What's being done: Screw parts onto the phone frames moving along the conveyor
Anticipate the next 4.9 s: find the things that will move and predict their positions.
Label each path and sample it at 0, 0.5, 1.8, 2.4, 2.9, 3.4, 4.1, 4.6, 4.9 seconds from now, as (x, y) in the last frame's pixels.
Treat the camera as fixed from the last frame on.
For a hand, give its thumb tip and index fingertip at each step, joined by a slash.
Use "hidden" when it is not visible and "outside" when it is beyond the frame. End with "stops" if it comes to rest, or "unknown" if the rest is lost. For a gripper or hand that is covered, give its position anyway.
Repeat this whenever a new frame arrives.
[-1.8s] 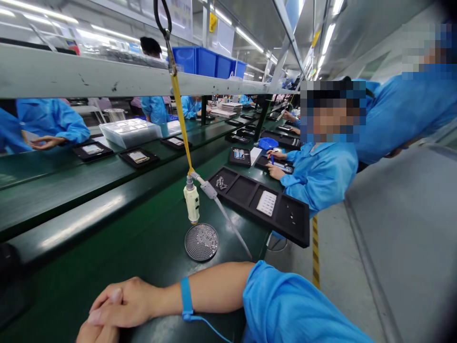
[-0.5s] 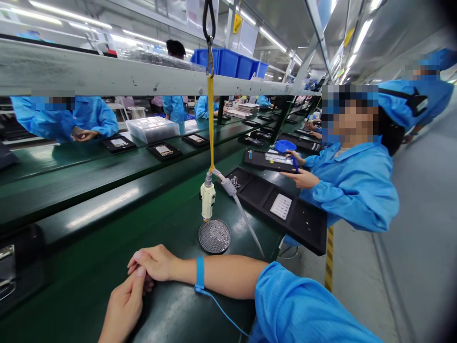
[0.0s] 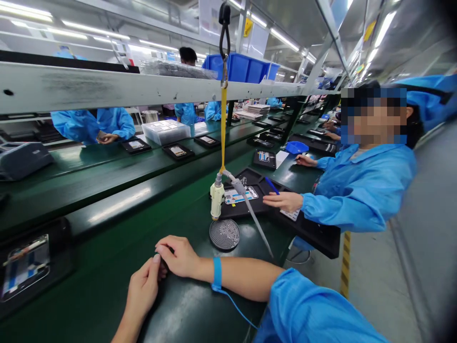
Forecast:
black tray: (244, 195) (242, 198) outside outside outside stops
phone frame with blue strips: (241, 194) (239, 195) (169, 328) outside outside outside outside outside outside
left hand: (161, 258)/(164, 273) (165, 256)/(167, 272) (94, 320)/(92, 301) (172, 333)/(171, 321) (172, 334)/(171, 320) (172, 331)/(171, 320) (173, 329)/(171, 318) (173, 324)/(181, 315) (174, 322)/(179, 315)
right hand: (157, 251)/(153, 256) (266, 193)/(268, 193) unknown

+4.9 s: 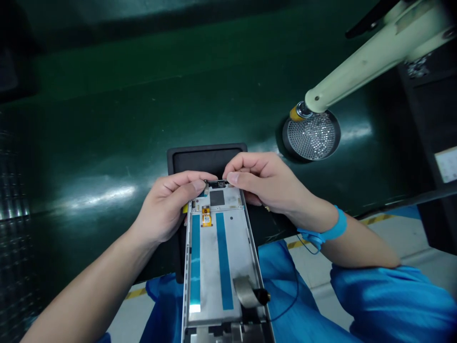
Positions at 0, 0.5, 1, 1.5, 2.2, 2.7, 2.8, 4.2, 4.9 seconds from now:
phone frame with blue strips: (223, 267) (220, 264) (223, 265) (244, 144) (241, 146) (229, 142) (239, 143) (242, 178) (244, 179)
left hand: (211, 185)/(218, 181) (213, 186)/(218, 181) (212, 184)/(217, 180) (237, 86)/(233, 87) (223, 93)/(224, 93) unknown
right hand: (226, 176)/(228, 183) (226, 177)/(227, 183) (226, 175)/(226, 181) (261, 109)/(246, 108) (247, 118)/(235, 121) (243, 117)/(237, 122) (247, 118)/(239, 123) (253, 162)/(256, 108) (255, 160)/(252, 113)

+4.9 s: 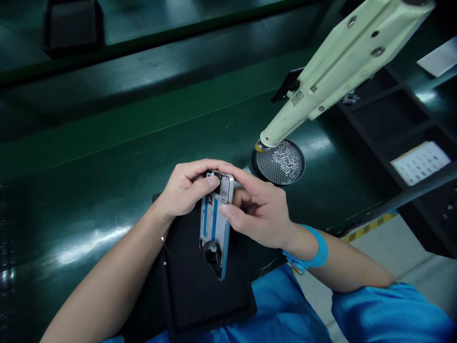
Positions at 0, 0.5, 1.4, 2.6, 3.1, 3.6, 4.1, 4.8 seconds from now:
phone frame with blue strips: (216, 225) (209, 260) (211, 278) (210, 277) (211, 276) (210, 277) (208, 275) (206, 281)
left hand: (222, 177)/(230, 167) (201, 216)/(203, 208) (193, 228)/(206, 218) (191, 228)/(202, 215) (193, 228)/(204, 215) (193, 228)/(203, 216) (193, 228)/(202, 213) (194, 229)/(206, 214)
right hand: (221, 207)/(214, 167) (211, 209)/(202, 207) (205, 220)/(207, 227) (205, 219)/(209, 225) (207, 219)/(210, 225) (212, 217)/(210, 223) (208, 220)/(200, 220) (208, 225)/(207, 223)

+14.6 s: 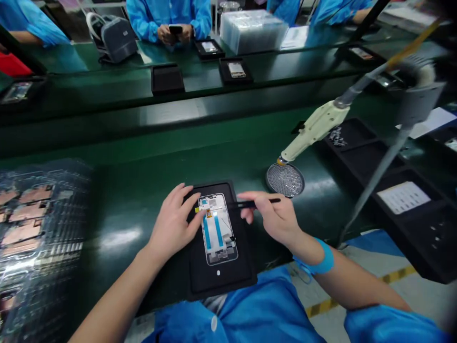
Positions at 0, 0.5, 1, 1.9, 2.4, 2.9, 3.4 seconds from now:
black tweezers: (253, 203) (244, 191) (240, 195) (239, 195) (236, 201) (237, 200) (237, 204)
left hand: (201, 210)/(199, 196) (211, 205)/(210, 194) stops
right hand: (254, 198)/(237, 198) (233, 195)/(226, 186) (228, 198)/(221, 193) (227, 199)/(221, 193) (227, 204)/(217, 195) stops

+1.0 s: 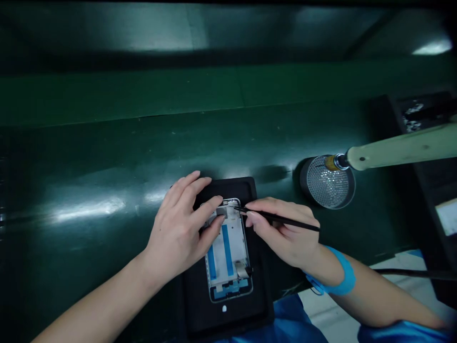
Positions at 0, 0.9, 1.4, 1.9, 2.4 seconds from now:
black tweezers: (278, 218) (276, 218) (272, 231) (273, 230) (271, 236)
right hand: (251, 215)/(243, 208) (248, 215)/(240, 207) (249, 225)/(237, 213) (249, 225)/(237, 214) (249, 227)/(235, 217)

